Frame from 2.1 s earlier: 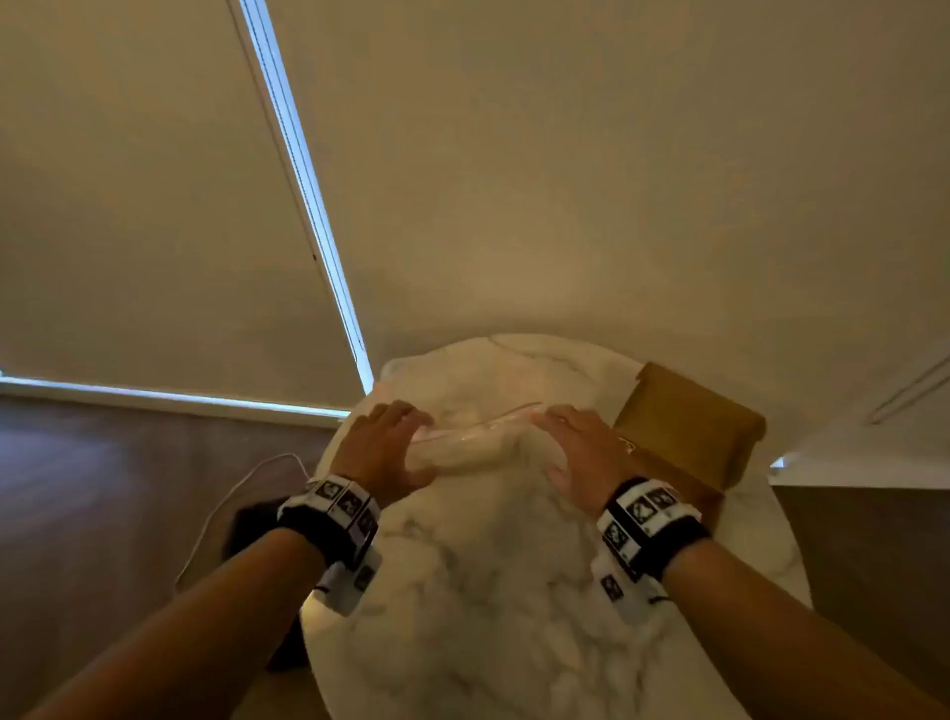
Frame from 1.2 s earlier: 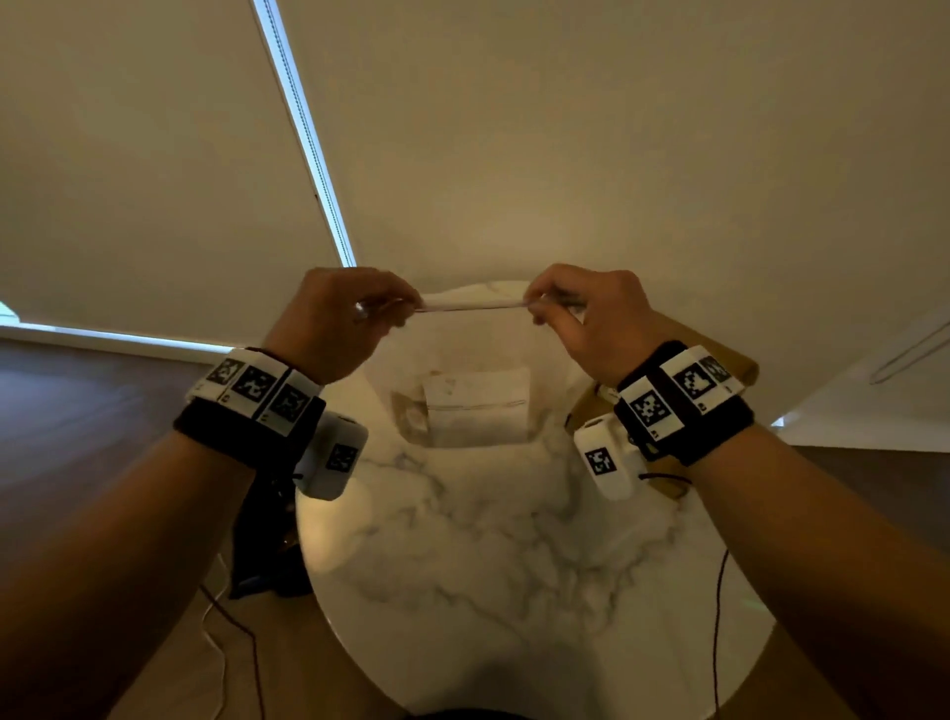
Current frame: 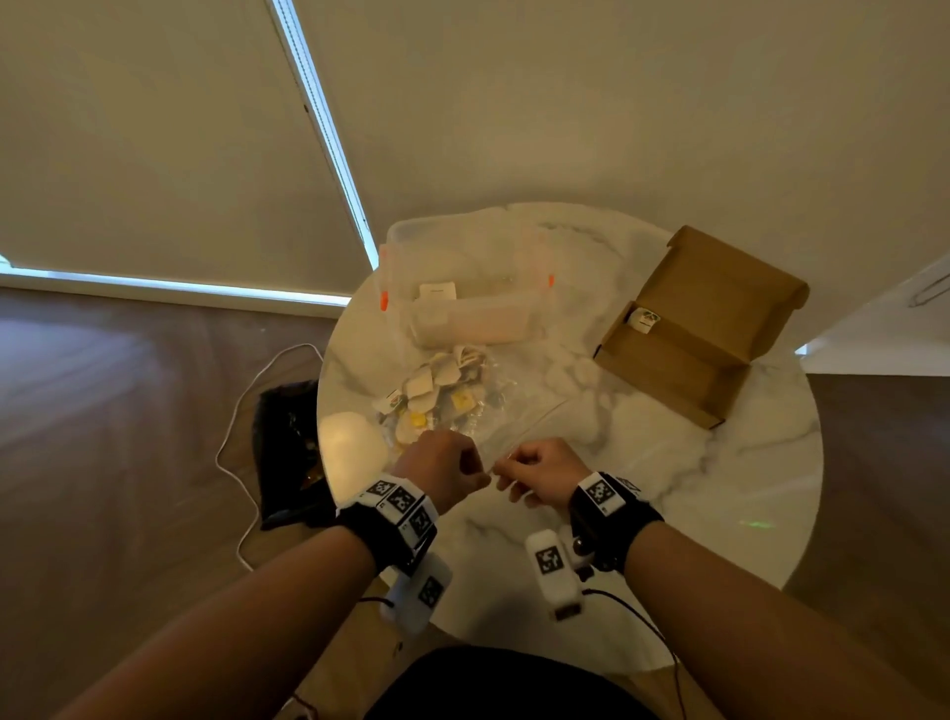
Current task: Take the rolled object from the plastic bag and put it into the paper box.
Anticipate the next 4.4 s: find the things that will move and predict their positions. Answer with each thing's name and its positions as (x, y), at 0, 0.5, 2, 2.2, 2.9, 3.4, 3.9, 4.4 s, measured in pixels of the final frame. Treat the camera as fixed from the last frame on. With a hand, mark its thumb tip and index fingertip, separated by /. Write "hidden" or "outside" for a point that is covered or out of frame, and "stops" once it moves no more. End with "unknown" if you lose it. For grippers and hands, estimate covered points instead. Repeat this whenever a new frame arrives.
clear zip bag of tea bags: (457, 408) (465, 411) (471, 426) (471, 436) (484, 433) (498, 440) (492, 447) (501, 434)
left hand: (490, 474)/(476, 476) (459, 439)/(453, 447) (479, 465)/(498, 459) (390, 424)/(384, 399) (405, 404)/(401, 400) (421, 415)/(416, 416) (423, 424)/(435, 404) (425, 407)/(439, 386)
right hand: (494, 461)/(497, 474) (513, 488)/(515, 493) (537, 427)/(535, 448) (545, 435)/(544, 456) (566, 435)/(565, 456) (566, 433)/(566, 455) (560, 436)/(560, 456) (557, 435)/(559, 456)

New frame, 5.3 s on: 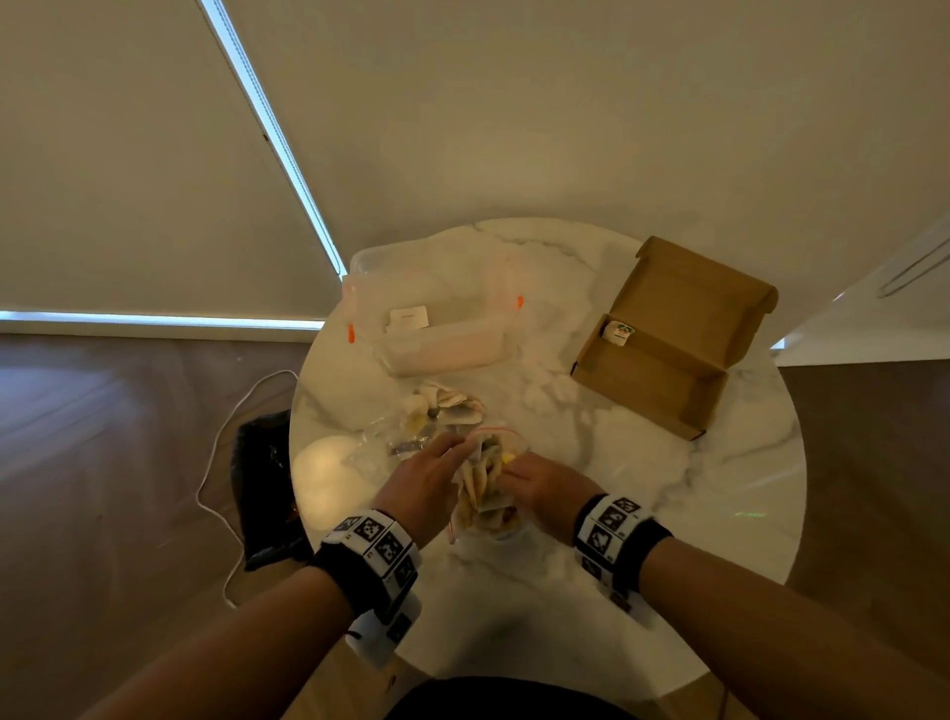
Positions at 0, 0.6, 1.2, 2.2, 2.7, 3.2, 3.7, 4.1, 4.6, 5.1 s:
clear zip bag of tea bags: (463, 453) (449, 450) (485, 496) stops
small white tea bag: hidden hidden (545, 472) (581, 487) (581, 487) (581, 487) (581, 487) (581, 487) (578, 480) (606, 407)
tea bag with green tag: hidden hidden (526, 448) (505, 410) (499, 408) (501, 400) (533, 456) (505, 444) (483, 444) (531, 447)
left hand: (456, 484)/(478, 440) (457, 484)/(473, 439) (503, 480)/(505, 410) (507, 400)/(518, 380) (496, 405)/(507, 389) (498, 388)/(509, 382) (534, 444)/(550, 429) (498, 437)/(511, 432) (476, 437)/(486, 436) (528, 437)/(544, 440)
right hand: (512, 509)/(499, 495) (495, 492)/(484, 477) (541, 445)/(534, 431) (537, 414)/(541, 415) (582, 382)/(583, 374) (561, 416)/(559, 415) (577, 418)/(569, 413) (593, 444)/(591, 451) (581, 476)/(584, 477) (600, 393)/(598, 395)

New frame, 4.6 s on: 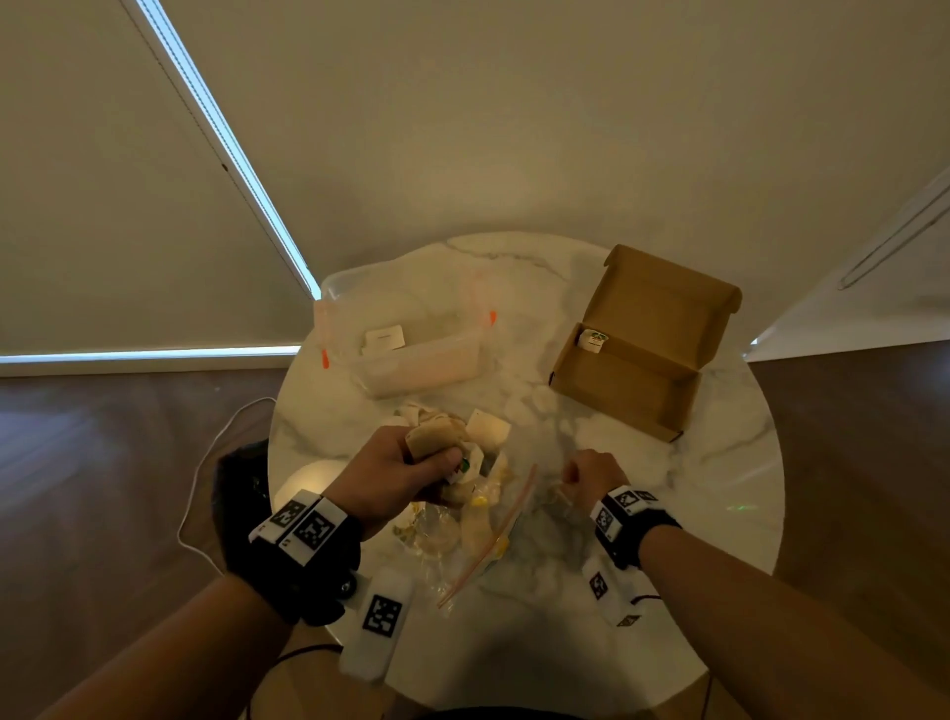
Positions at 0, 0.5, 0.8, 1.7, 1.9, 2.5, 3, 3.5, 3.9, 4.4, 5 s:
small white tea bag: (561, 491) (577, 421) (557, 433) (599, 354) (586, 348) (596, 341) stops
tea bag with green tag: (462, 463) (507, 467) (516, 462) (475, 416) (483, 417) (503, 395) (504, 412) (514, 387) (536, 361) (522, 421) (525, 419)
tea bag with red-and-white tag: hidden hidden hidden hidden hidden hidden hidden (477, 400) (469, 399) (436, 390) (463, 401)
left hand: (454, 457)/(465, 455) (504, 455)/(519, 456) (514, 449)/(530, 453) (475, 410)/(483, 413) (482, 414)/(489, 416) (497, 388)/(514, 390) (490, 400)/(511, 399) (508, 417)/(514, 401) (480, 416)/(487, 398) (504, 389)/(479, 404) (508, 417)/(492, 409)
right hand: (565, 486)/(568, 488) (574, 405)/(572, 406) (553, 408)/(550, 408) (606, 342)/(602, 346) (606, 328)/(601, 325) (502, 409)/(506, 389) (523, 399)/(529, 395) (519, 388)/(527, 392) (545, 369)/(545, 358) (531, 411)/(522, 398) (546, 389)/(536, 395)

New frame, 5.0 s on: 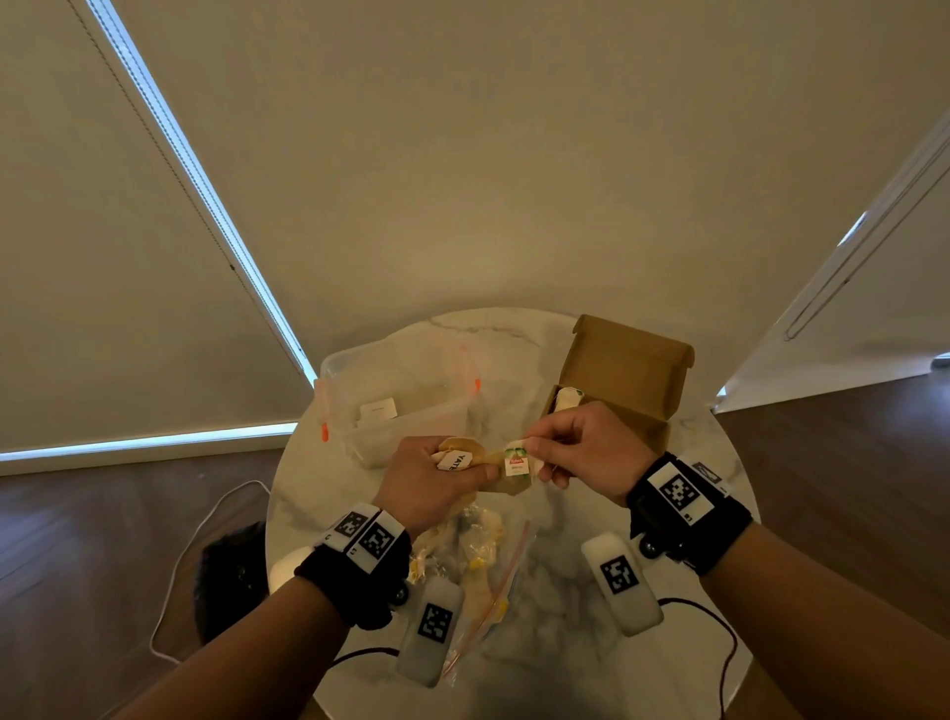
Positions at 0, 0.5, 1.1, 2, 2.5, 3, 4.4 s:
tea bag with green tag: (511, 469) (503, 459) (507, 434) (559, 414) stops
tea bag with red-and-white tag: (456, 459) (438, 458) (444, 444) (433, 481) (480, 448) (493, 457) (511, 492)
left hand: (496, 470)/(482, 464) (485, 470)/(476, 458) (486, 440)/(476, 445) (457, 476)/(460, 482) (477, 457)/(494, 455) (488, 463)/(503, 461) (494, 459)/(484, 457)
right hand: (527, 442)/(519, 448) (537, 423)/(529, 428) (522, 432)/(522, 426) (568, 404)/(567, 397) (495, 462)/(497, 442) (515, 459)/(512, 447) (505, 480)/(503, 482)

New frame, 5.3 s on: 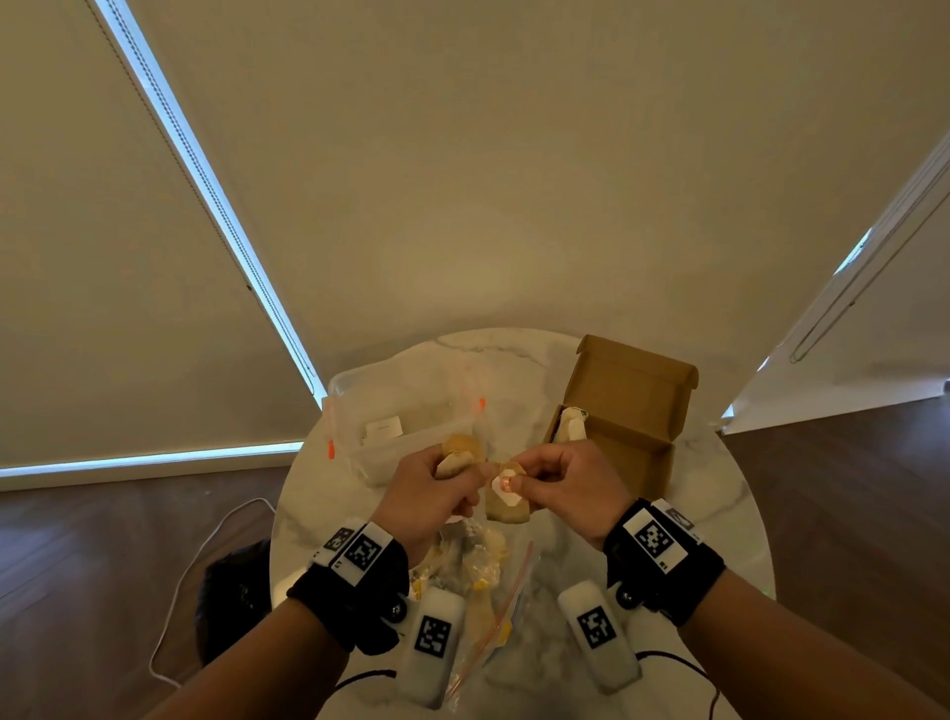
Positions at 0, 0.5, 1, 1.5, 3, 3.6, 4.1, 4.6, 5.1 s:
tea bag with red-and-white tag: (508, 494) (503, 450) (498, 459) (531, 453) (565, 441) stops
tea bag with yellow tag: (456, 459) (458, 468) (466, 468) (446, 492) (462, 492) (513, 460) (520, 430) (508, 415) (505, 428)
left hand: (486, 471)/(482, 474) (479, 470)/(489, 459) (481, 470)/(493, 467) (451, 469)/(463, 472) (471, 498)/(470, 491) (505, 454)/(504, 451) (506, 426)/(505, 421) (495, 407)/(486, 405) (507, 425)/(498, 403)
right hand: (507, 479)/(504, 471) (512, 440)/(510, 434) (506, 449)/(503, 446) (542, 442)/(542, 440) (578, 426)/(578, 423) (523, 463)/(523, 465) (515, 447)/(515, 434) (542, 429)/(534, 445) (545, 396)/(535, 416)

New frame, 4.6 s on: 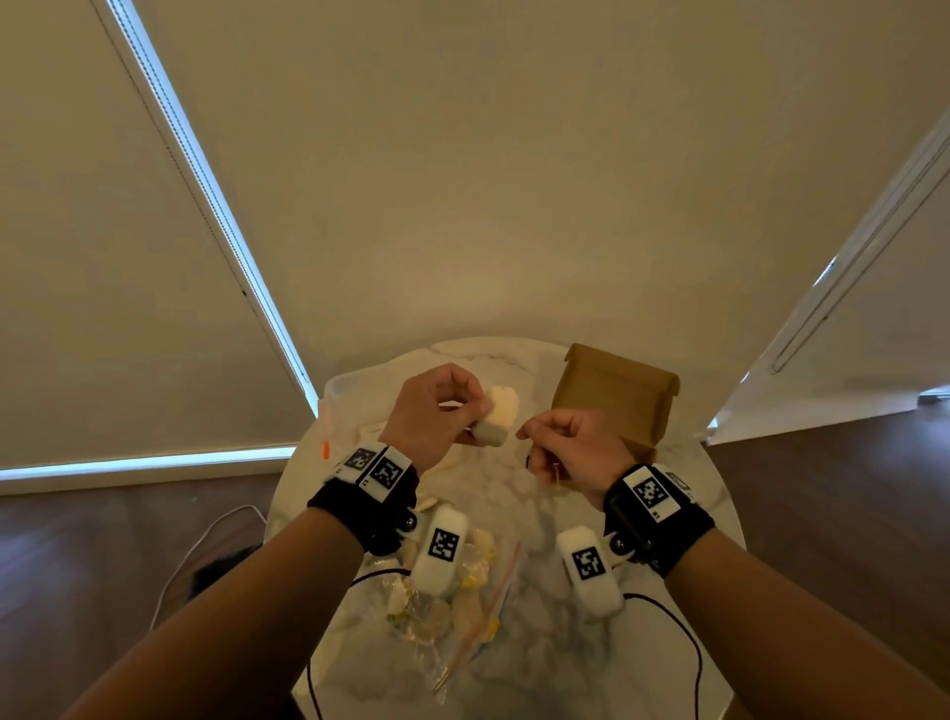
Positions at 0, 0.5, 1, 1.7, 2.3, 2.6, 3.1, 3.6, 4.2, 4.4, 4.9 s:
tea bag with yellow tag: (497, 413) (494, 424) (495, 380) (521, 438) (521, 428) (527, 423) (525, 424) (526, 422) (575, 400) (595, 438) (581, 453)
left hand: (486, 405)/(476, 402) (497, 422)/(488, 401) (496, 391)/(489, 362) (519, 453)/(517, 421) (525, 441)/(521, 406) (527, 440)/(522, 403) (529, 443)/(521, 405) (530, 446)/(525, 401) (510, 422)/(511, 412) (478, 465)/(484, 462) (450, 516)/(457, 507)
right hand: (529, 426)/(521, 442) (532, 394)/(522, 412) (522, 485)/(501, 469) (530, 391)/(524, 386) (534, 418)/(531, 417) (542, 420)/(540, 398) (540, 421)/(537, 409) (534, 415)/(537, 413) (586, 394)/(587, 394) (596, 431)/(602, 431) (570, 451)/(576, 442)

